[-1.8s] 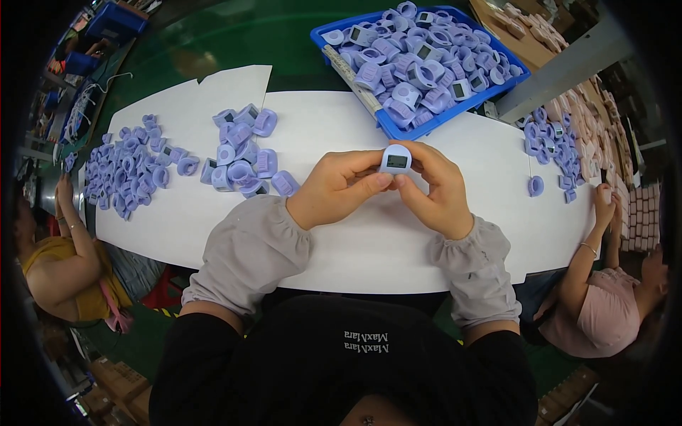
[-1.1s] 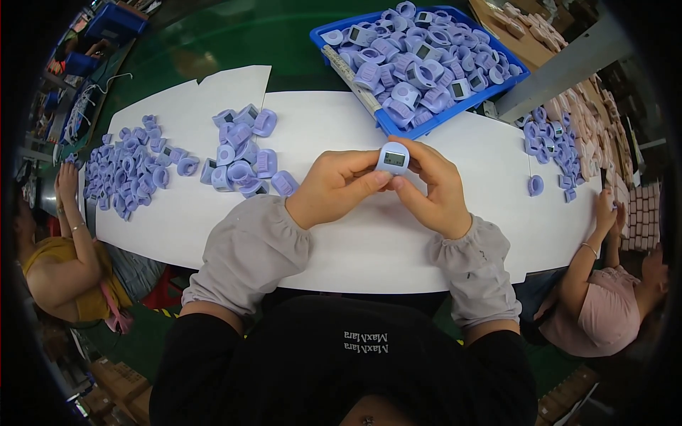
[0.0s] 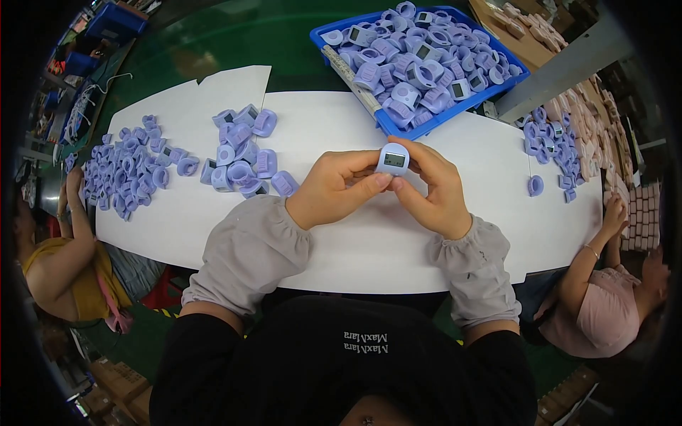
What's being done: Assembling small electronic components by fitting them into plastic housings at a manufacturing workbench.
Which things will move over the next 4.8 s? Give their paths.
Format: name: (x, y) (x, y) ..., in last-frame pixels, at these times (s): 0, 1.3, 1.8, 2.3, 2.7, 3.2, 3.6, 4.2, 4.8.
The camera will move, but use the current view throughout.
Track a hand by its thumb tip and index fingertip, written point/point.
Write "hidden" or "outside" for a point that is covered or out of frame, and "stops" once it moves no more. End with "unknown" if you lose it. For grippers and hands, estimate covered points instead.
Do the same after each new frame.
lavender digital timer with LCD: (393, 160) (395, 159) (396, 161) (395, 159) (395, 159) (394, 158) (395, 158) (393, 157) (382, 152)

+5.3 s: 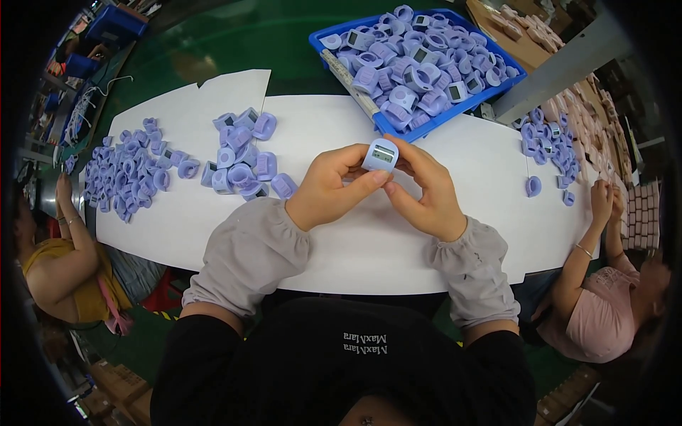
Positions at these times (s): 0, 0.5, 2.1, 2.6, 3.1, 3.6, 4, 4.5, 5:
lavender digital timer with LCD: (380, 155) (481, 39) hidden outside hidden hidden hidden hidden hidden
lavender digital timer with LCD: (264, 126) (263, 123) (355, 178) (347, 173) (351, 159) (377, 164) (373, 169) (387, 167) (387, 163)
left hand: (381, 175)/(387, 161) (281, 125)/(263, 118) (350, 181)/(367, 182) (349, 175)/(364, 176) (353, 162)/(367, 145) (365, 163)/(376, 142) (375, 179)/(367, 158) (377, 187)/(393, 170) (378, 183)/(394, 171)
right hand: (388, 185)/(388, 136) (475, 54)/(484, 41) (448, 12)/(448, 14) outside (431, 94)/(425, 88) (385, 179)/(386, 157) (382, 187)/(385, 154) (394, 187)/(395, 146) (392, 188)/(392, 146)

